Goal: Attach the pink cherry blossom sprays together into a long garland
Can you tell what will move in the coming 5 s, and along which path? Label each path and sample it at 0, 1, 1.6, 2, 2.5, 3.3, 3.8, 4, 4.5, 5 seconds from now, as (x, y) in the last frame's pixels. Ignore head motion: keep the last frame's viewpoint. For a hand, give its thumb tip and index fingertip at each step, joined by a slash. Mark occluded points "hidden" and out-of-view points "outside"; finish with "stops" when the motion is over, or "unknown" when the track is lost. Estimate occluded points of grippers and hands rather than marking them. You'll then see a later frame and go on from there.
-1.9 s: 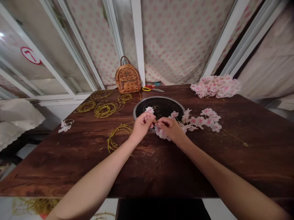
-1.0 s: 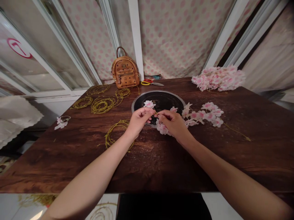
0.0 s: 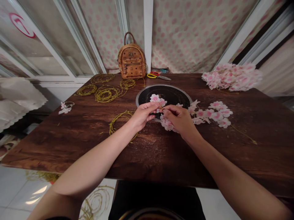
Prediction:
left hand: (160, 105)/(161, 106) (162, 107)/(163, 107) (162, 108)/(163, 107) (163, 108)/(163, 109) (163, 109)/(164, 110) (163, 111)/(163, 112) stops
right hand: (163, 111)/(159, 112) (165, 110)/(161, 112) (166, 110)/(162, 112) (165, 111)/(162, 115) (165, 112)/(165, 117) (163, 114)/(164, 119) stops

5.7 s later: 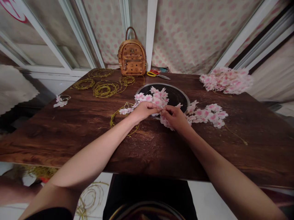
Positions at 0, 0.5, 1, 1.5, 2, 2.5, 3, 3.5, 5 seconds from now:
left hand: (161, 111)/(162, 110) (160, 108)/(160, 108) (160, 108)/(160, 109) (160, 111)/(160, 112) (160, 113)/(160, 114) (159, 113)/(160, 113) (160, 111)/(160, 111) (160, 112)/(161, 112) (160, 116)/(160, 118)

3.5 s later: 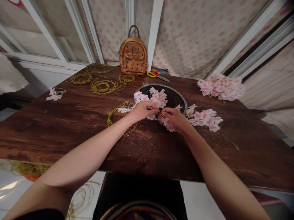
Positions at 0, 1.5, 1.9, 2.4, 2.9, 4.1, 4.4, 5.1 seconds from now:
left hand: (159, 112)/(159, 112) (158, 117)/(158, 118) (159, 113)/(158, 115) (160, 110)/(160, 110) (160, 110)/(159, 111) (160, 112)/(160, 113) (161, 112)/(160, 112) (160, 114)/(161, 115)

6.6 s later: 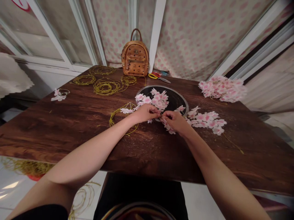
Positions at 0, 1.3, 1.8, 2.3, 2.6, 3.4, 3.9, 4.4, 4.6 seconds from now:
cherry blossom garland on green vine: (191, 120) (191, 119) (192, 120) (192, 120) (192, 120) (192, 120) (195, 118) stops
left hand: (160, 116)/(160, 118) (161, 116)/(161, 118) (161, 118)/(161, 119) (161, 119)/(160, 120) (160, 119)/(160, 120) (161, 118)/(161, 119) (159, 110)/(161, 112) stops
right hand: (163, 118)/(164, 122) (165, 117)/(164, 121) (164, 118)/(164, 123) (164, 118)/(165, 123) (163, 119)/(164, 123) (165, 119)/(164, 122) (171, 112)/(168, 115) (170, 110)/(166, 110) (169, 113)/(165, 113)

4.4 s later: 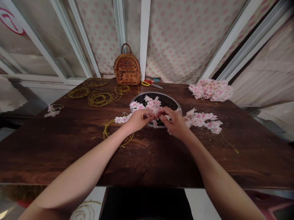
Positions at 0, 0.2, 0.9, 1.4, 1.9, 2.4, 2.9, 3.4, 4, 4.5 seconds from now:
pink cherry blossom sprig: (121, 119) (121, 119) (121, 119) (129, 117) (154, 107) hidden hidden hidden hidden hidden
pink cherry blossom sprig: hidden hidden (110, 103) (110, 103) (110, 103) (121, 104) (131, 105) (146, 107) hidden hidden
pink cherry blossom sprig: hidden hidden hidden hidden hidden hidden hidden hidden (155, 111) (148, 111)
left hand: (154, 118)/(156, 119) (153, 116)/(154, 119) (138, 97)/(139, 96) (126, 120)/(131, 115) (154, 112)/(156, 101) (131, 108)/(128, 94) (127, 106)/(129, 103) (139, 112)/(144, 102) (159, 114)/(156, 110) (150, 113)/(149, 112)
right hand: (162, 116)/(158, 116) (163, 118)/(158, 118) (161, 123)/(161, 127) (159, 135)/(160, 139) (160, 135)/(160, 140) (159, 135)/(161, 140) (159, 135)/(161, 140) (159, 133)/(159, 137) (159, 134)/(159, 138) (159, 129)/(159, 133)

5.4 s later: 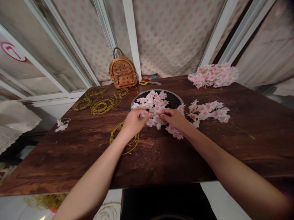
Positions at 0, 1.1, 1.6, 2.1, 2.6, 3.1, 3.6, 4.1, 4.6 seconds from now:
left hand: (151, 115)/(151, 118) (155, 120)/(157, 123) (153, 119)/(156, 121) (155, 116)/(155, 119) (155, 117)/(154, 120) (157, 117)/(155, 122) (155, 121)/(155, 121) stops

